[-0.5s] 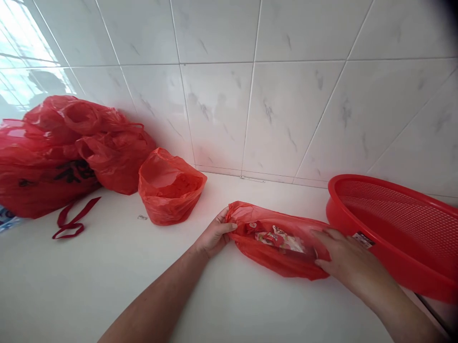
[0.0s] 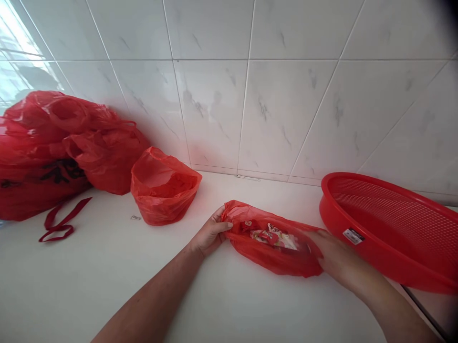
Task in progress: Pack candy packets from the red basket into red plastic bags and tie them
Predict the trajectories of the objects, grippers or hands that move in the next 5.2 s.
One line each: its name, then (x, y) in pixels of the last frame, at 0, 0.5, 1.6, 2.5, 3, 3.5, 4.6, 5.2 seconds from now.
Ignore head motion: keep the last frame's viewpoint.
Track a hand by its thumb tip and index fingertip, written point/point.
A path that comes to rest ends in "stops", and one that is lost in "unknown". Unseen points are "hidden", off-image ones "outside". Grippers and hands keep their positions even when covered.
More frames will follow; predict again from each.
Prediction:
red plastic bag: (272, 240) (273, 237) (305, 219) (271, 215) (270, 213) (263, 201) (260, 209) (263, 208)
left hand: (235, 225)/(239, 207) (234, 224)/(238, 206) (264, 164)/(263, 153) (218, 183)/(215, 173) unknown
right hand: (320, 252)/(303, 243) (324, 240)/(308, 231) (403, 211)/(393, 203) (325, 219)/(349, 192) (284, 232)/(307, 210) (285, 210)/(288, 198) (296, 215)/(290, 208) (295, 204)/(300, 184)

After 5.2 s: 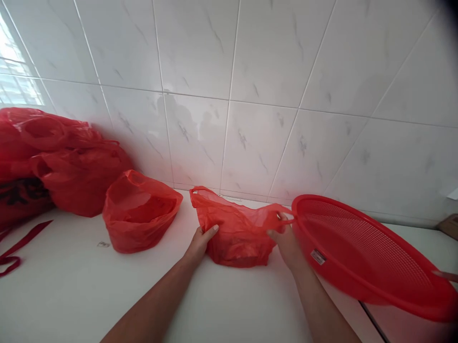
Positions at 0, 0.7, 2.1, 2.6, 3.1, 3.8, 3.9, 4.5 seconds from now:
red plastic bag: (240, 232) (234, 236) (229, 245) (231, 251) (235, 249) (232, 253) (232, 254) (233, 258)
left hand: (218, 226)/(221, 222) (216, 224)/(219, 218) (220, 221)/(222, 223) (233, 233)/(229, 232) (229, 227)/(233, 229) (225, 224)/(222, 234) (226, 224)/(221, 234) (235, 236)/(225, 238)
right hand: (267, 228)/(273, 208) (270, 208)/(260, 204) (245, 215)/(245, 219) (226, 232)/(226, 234) (236, 226)/(233, 232) (232, 235)/(232, 232) (230, 237)/(233, 232) (238, 234)/(235, 234)

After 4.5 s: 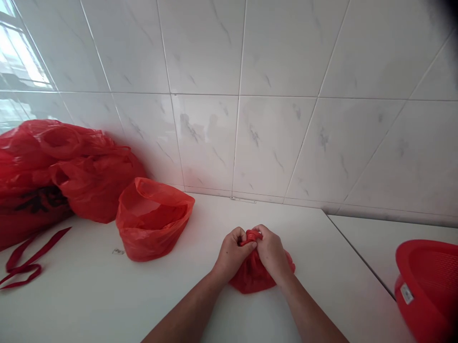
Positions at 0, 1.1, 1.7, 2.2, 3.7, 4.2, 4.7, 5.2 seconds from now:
red plastic bag: (254, 268) (256, 257) (259, 254) (258, 255) (255, 245) (257, 254) (253, 266) (261, 270)
left hand: (254, 242)/(243, 245) (239, 249)/(239, 249) (238, 240)/(234, 243) (242, 240)/(235, 242) (219, 218)/(220, 224) (233, 226)/(239, 230) (233, 225)/(236, 234) (258, 252)/(259, 241)
right hand: (258, 240)/(253, 240) (265, 227)/(256, 220) (267, 228)/(266, 228) (267, 230)/(270, 231) (295, 225)/(291, 224) (274, 230)/(269, 231) (252, 242)/(248, 246) (252, 242)/(253, 246)

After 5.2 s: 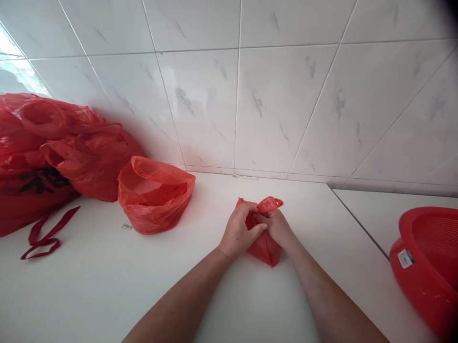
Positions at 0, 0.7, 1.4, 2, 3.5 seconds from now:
red plastic bag: (263, 240) (257, 240) (257, 242) (259, 241) (273, 243)
left hand: (260, 224)/(260, 214) (250, 216)/(258, 208) (250, 219)/(249, 224) (251, 221)/(255, 224) (260, 243)/(269, 238)
right hand: (254, 215)/(254, 220) (262, 208)/(256, 212) (257, 220)/(255, 214) (259, 215)/(259, 217) (273, 203)/(271, 208)

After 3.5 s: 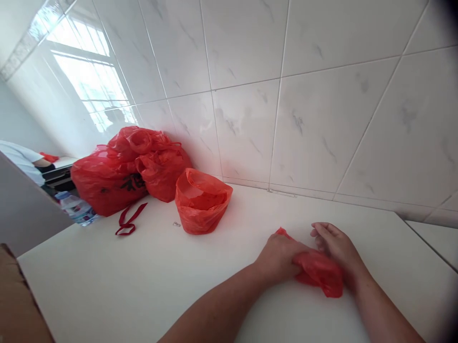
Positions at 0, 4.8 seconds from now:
left hand: (299, 266)/(311, 263) (277, 208)/(268, 205)
right hand: (316, 225)/(313, 230) (362, 239)/(326, 240)

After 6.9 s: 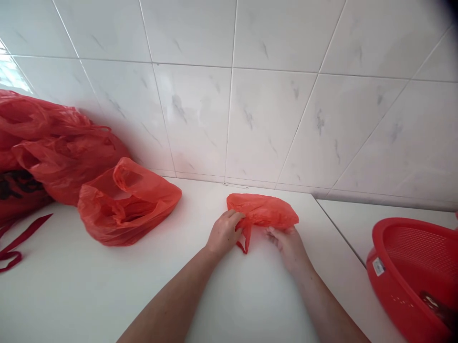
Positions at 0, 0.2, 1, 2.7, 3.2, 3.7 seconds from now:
red plastic bag: (262, 212) (253, 211) (257, 213) (280, 240) (269, 236) (264, 247)
left hand: (234, 226)/(245, 220) (223, 220)/(234, 211) (236, 231)/(249, 227) (249, 234)/(251, 232) (220, 196)/(219, 197) (256, 241)/(267, 240)
right hand: (271, 225)/(274, 215) (275, 226)/(279, 213) (256, 233)/(256, 217) unknown

